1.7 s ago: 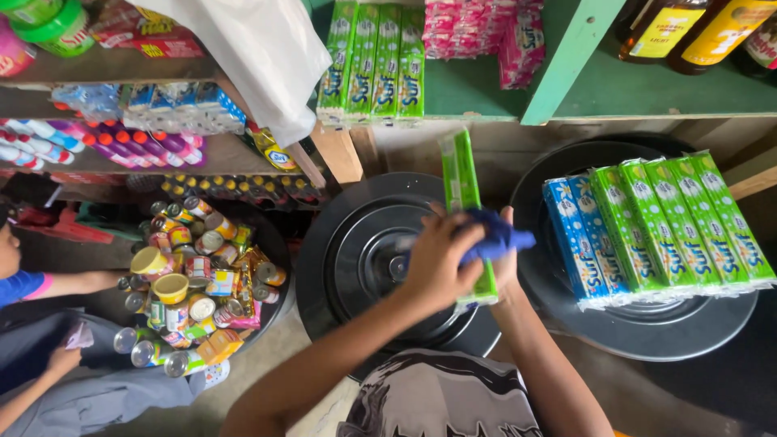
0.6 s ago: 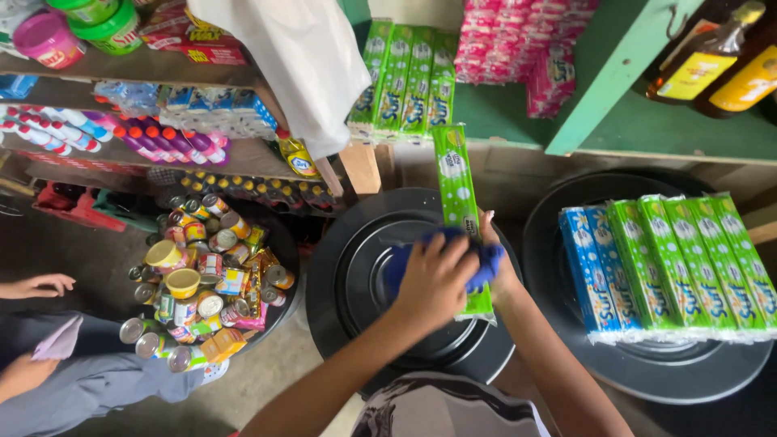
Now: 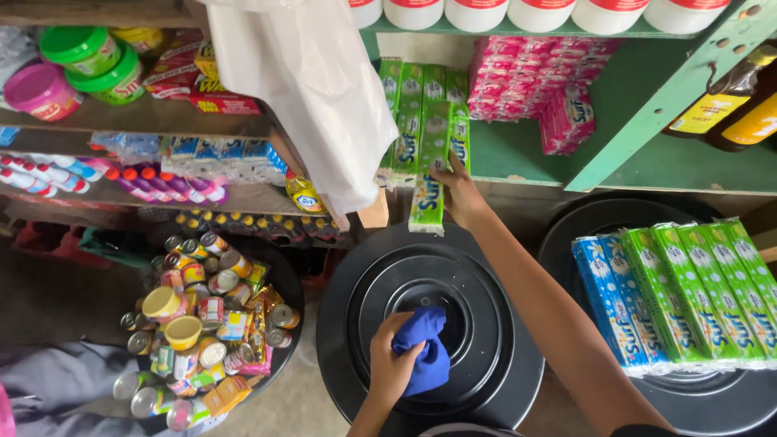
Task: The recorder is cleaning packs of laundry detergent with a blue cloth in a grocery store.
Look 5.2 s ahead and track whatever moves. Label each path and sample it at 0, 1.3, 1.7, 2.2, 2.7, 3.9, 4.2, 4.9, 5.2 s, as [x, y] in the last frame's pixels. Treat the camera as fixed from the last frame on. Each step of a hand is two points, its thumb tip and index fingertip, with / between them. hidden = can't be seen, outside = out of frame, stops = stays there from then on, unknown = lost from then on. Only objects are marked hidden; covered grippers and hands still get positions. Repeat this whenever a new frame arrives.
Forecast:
blue cloth: [424, 350] [423, 345] [416, 345] [413, 342] [501, 312] [581, 331] [598, 322] [646, 326] [641, 323]
green Surf detergent pack: [431, 166] [415, 115] [413, 108] [425, 105] stops
left hand: [426, 339]/[420, 317] [419, 336]/[419, 324] [413, 344]/[405, 325] [404, 324]/[398, 316] [497, 296]/[482, 283] [558, 326]/[556, 311] [600, 350]/[614, 331] [674, 363]/[636, 308] [627, 337]/[621, 317]
right hand: [432, 171]/[445, 148] [399, 191]/[425, 126] [398, 187]/[425, 118] [454, 266]/[471, 228] [533, 315]/[502, 309] [618, 341]/[610, 318] [591, 343]/[592, 330] [687, 343]/[651, 319] [699, 348]/[663, 321]

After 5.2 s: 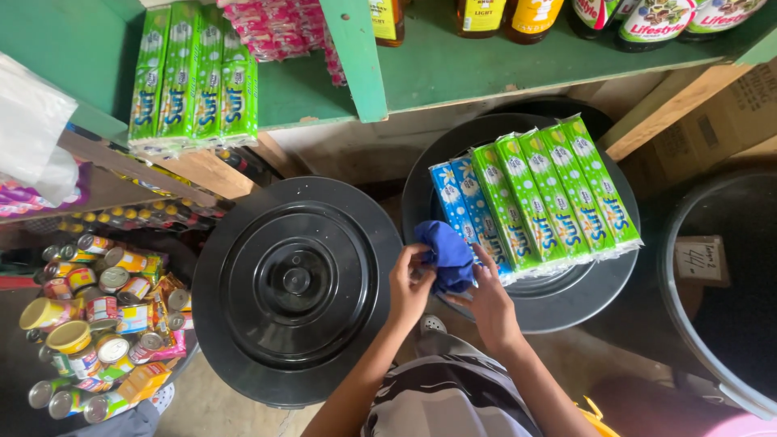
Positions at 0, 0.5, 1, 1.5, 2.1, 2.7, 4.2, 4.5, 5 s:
blue cloth: [446, 255] [444, 254] [467, 266] [445, 272] [440, 278] [433, 279] [186, 217] [150, 237] [200, 367]
green Surf detergent pack: [528, 200] [528, 200] [528, 200] [528, 200] [528, 200] [526, 224] [261, 269] [208, 280] [150, 289]
left hand: [438, 271]/[430, 252] [438, 269]/[436, 259] [458, 272]/[455, 261] [454, 267]/[452, 239] [436, 277]/[435, 243] [428, 277]/[421, 246] [199, 212]/[183, 185] [173, 231]/[159, 218] [218, 376]/[199, 353]
right hand: [486, 269]/[471, 247] [487, 264]/[471, 245] [479, 257]/[459, 247] [450, 279]/[459, 233] [552, 259]/[551, 267] [544, 286]/[541, 281] [344, 315]/[335, 299] [276, 333]/[284, 309] [256, 312]/[208, 340]

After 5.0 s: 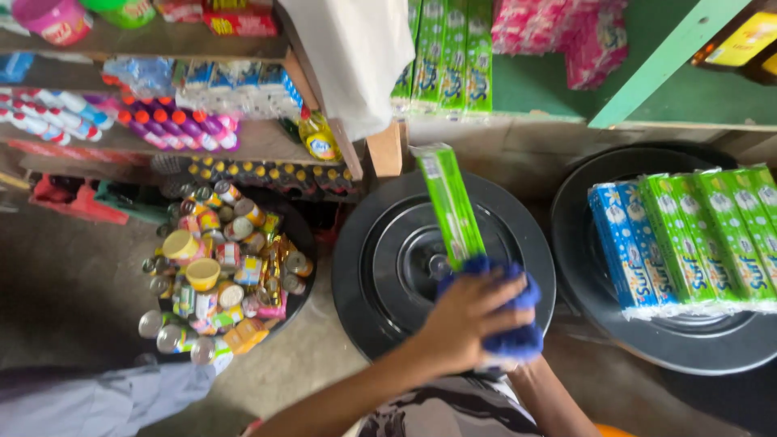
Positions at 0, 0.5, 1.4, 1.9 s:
blue cloth: [500, 311] [484, 212] [456, 260] [444, 268]
green Surf detergent pack: [458, 225] [481, 248] [473, 106] [467, 89]
left hand: [509, 325]/[520, 295] [495, 246]/[506, 210] [458, 248]/[434, 237] [437, 256]/[428, 254]
right hand: [512, 273]/[461, 290] [538, 265]/[462, 277] [455, 150]/[489, 107] [455, 156]/[480, 118]

